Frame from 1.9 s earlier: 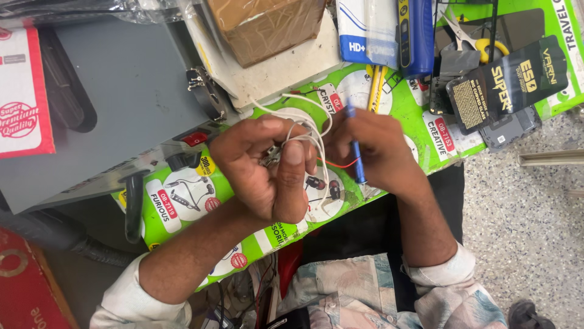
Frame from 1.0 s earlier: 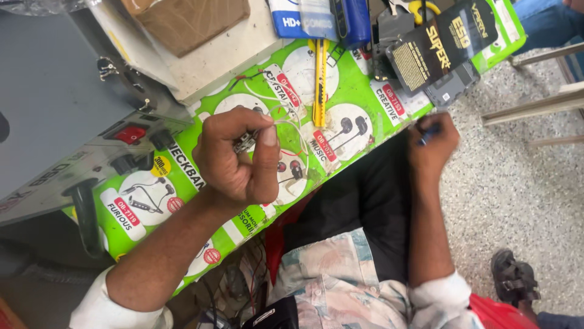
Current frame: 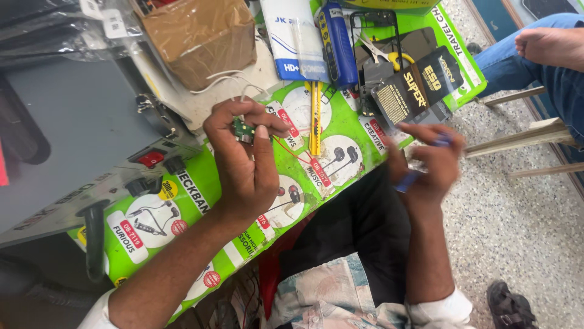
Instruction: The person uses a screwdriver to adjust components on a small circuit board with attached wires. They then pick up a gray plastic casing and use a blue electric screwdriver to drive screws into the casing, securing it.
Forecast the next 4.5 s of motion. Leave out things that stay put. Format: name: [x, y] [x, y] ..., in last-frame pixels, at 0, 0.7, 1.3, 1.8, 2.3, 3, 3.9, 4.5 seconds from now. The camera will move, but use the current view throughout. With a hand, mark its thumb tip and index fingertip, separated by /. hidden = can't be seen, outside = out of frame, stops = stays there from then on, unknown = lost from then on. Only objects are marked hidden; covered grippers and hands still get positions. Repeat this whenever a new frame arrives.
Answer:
small circuit board with wires: [243, 129] [263, 142] [294, 140] [295, 140] [293, 144] [293, 139] [287, 140] [288, 135]
thin blue screwdriver: [422, 163] [449, 129] [496, 146] [487, 221] [432, 154] [483, 146] [418, 168] hidden
black phone frame: [377, 59] [387, 63] [428, 68] [437, 184] hidden hidden hidden hidden
gray plastic phone casing: [433, 113] [433, 113] [433, 113] [433, 113] [433, 113] [425, 77] hidden hidden
black card with gold lettering: [418, 87] [418, 87] [418, 87] [418, 87] [418, 87] [421, 66] [434, 69] [434, 69]
left hand: [263, 131]/[250, 109] [278, 135]/[277, 119] [298, 150]/[297, 133] [298, 150]/[294, 133] [296, 153]/[296, 136] [295, 150]/[292, 132] [293, 146]/[291, 134] [294, 144]/[289, 130]
right hand: [387, 138]/[412, 156] [434, 91]/[452, 112] [491, 101]/[505, 131] [464, 190]/[478, 201] [424, 122]/[416, 115] [456, 106]/[469, 135] [397, 150]/[410, 162] [362, 155]/[364, 138]

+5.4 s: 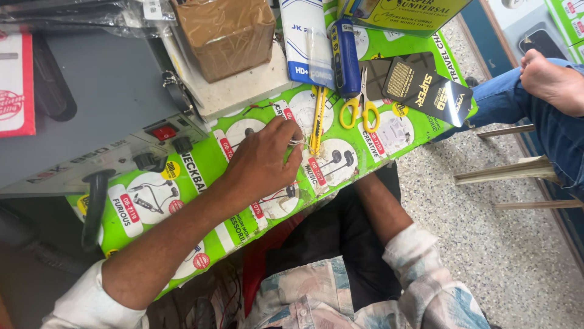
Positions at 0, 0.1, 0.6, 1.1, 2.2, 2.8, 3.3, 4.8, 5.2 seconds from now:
thin blue screwdriver: hidden hidden hidden hidden hidden hidden [416, 157] [443, 138] [466, 135]
black phone frame: hidden hidden hidden hidden hidden hidden hidden [300, 120] [285, 182]
gray plastic phone casing: hidden hidden hidden hidden hidden [398, 197] [391, 181] [392, 134] [423, 131]
left hand: [299, 151]/[295, 138] [300, 150]/[296, 139] [301, 153]/[296, 140] [301, 154]/[296, 143] [304, 155]/[299, 143] [307, 161]/[323, 140] unknown
right hand: [332, 128]/[334, 116] [332, 126]/[333, 114] [334, 123]/[336, 112] [338, 119]/[340, 107] [450, 79]/[453, 73] [406, 148]/[402, 138] [391, 156]/[404, 139] [411, 110]/[426, 123] [447, 110]/[459, 124]

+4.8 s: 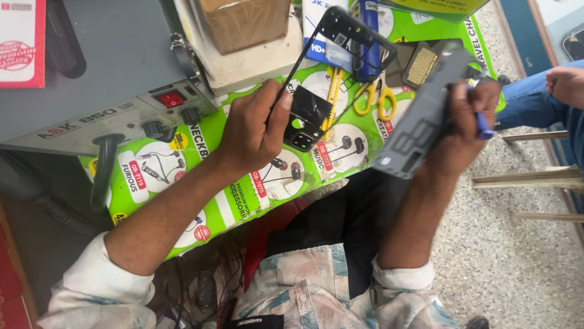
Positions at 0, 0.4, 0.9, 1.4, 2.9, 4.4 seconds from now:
thin blue screwdriver: [482, 123] [507, 124] [473, 123] [393, 127] hidden hidden
black phone frame: [330, 80] [304, 152] [290, 152] [287, 143] stops
gray plastic phone casing: [424, 114] [455, 116] [426, 117] [356, 118] [302, 40] [318, 101]
blue electric screwdriver: [367, 41] [367, 41] [367, 41] [367, 41] [367, 41] [403, 127]
left hand: [288, 97]/[278, 105] [276, 132]/[262, 140] [260, 148]/[250, 125] [332, 148]/[325, 120] [261, 73]/[248, 59] [292, 93]/[284, 87]
right hand: [450, 89]/[465, 106] [489, 94]/[501, 111] [464, 87]/[473, 110] [382, 90]/[398, 105] outside [433, 120]/[424, 86]

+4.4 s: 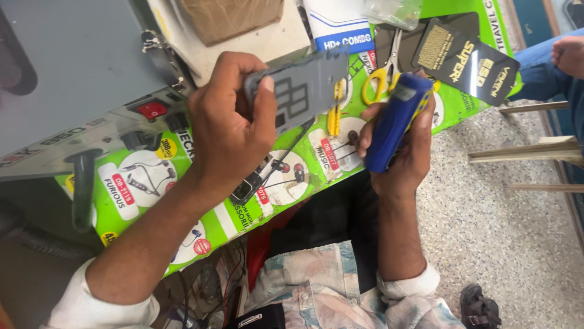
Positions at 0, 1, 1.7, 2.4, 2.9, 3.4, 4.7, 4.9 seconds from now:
gray plastic phone casing: [299, 90] [337, 87] stops
yellow-handled scissors: [388, 73] [400, 82] [342, 115] [370, 134] [364, 152] [368, 147] [411, 81] [412, 78]
blue electric screwdriver: [398, 123] [313, 100] [304, 88] [311, 89] [328, 114] [339, 118] [294, 85] [291, 83]
left hand: [266, 83]/[256, 76] [315, 123]/[332, 63] [316, 110]/[308, 42] [327, 117]/[313, 52] [336, 146]/[344, 84] [343, 143]/[345, 84] [306, 93]/[295, 60] [282, 85]/[291, 50]
right hand: [431, 110]/[420, 67] [386, 87]/[413, 66] [338, 121]/[344, 76] [335, 135]/[348, 102] [321, 157]/[339, 101] [320, 159]/[342, 102] [411, 82]/[449, 37] [459, 53]/[476, 31]

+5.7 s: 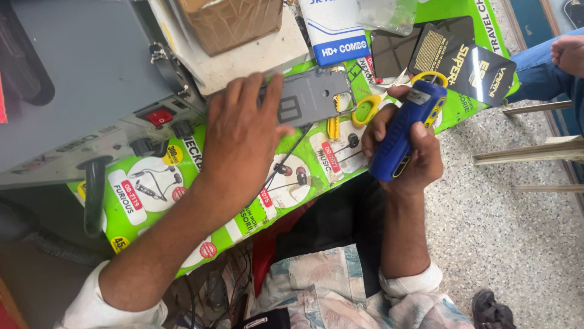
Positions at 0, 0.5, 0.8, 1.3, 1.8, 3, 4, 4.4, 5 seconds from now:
gray plastic phone casing: [306, 98] [347, 64] [330, 94] [367, 92] [346, 42] [321, 60] [294, 66] [303, 68] [303, 69]
blue electric screwdriver: [408, 131] [406, 143] [365, 145] [402, 138] [323, 158] [330, 157] [332, 156] [323, 161] [329, 158]
left hand: [292, 128]/[276, 75] [294, 107]/[296, 88] [327, 139]/[334, 124] [330, 138]/[328, 138] [296, 92]/[308, 115] [318, 119]/[324, 114] [309, 114]/[316, 118] [313, 121]/[319, 120] [316, 122]/[321, 120]
right hand: [424, 112]/[389, 75] [416, 136]/[391, 82] [356, 150]/[357, 95] [394, 147]/[389, 95] [324, 165]/[315, 122] [324, 154]/[316, 114] [331, 152]/[321, 121] [311, 157]/[303, 118] [323, 154]/[318, 115]

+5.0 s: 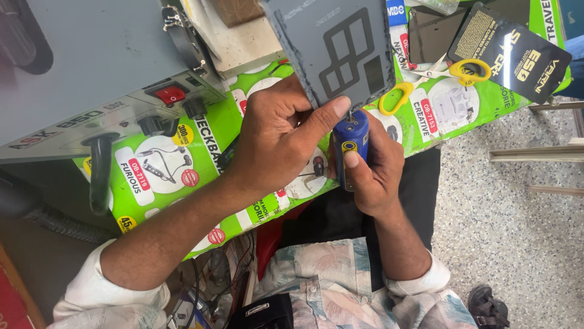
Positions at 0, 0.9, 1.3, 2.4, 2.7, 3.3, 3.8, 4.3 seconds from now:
blue electric screwdriver: [350, 148] [350, 148] [365, 143] [357, 146] [353, 147] stops
left hand: [341, 106]/[347, 104] [336, 104]/[341, 106] [333, 101]/[337, 109] [332, 101]/[334, 115] [333, 105]/[335, 104] stops
right hand: [344, 143]/[342, 97] [341, 142]/[338, 97] [367, 140]/[351, 111] [354, 130]/[341, 100] [355, 145]/[342, 115] [340, 127]/[328, 94] [333, 119]/[322, 84] [333, 124]/[324, 89]

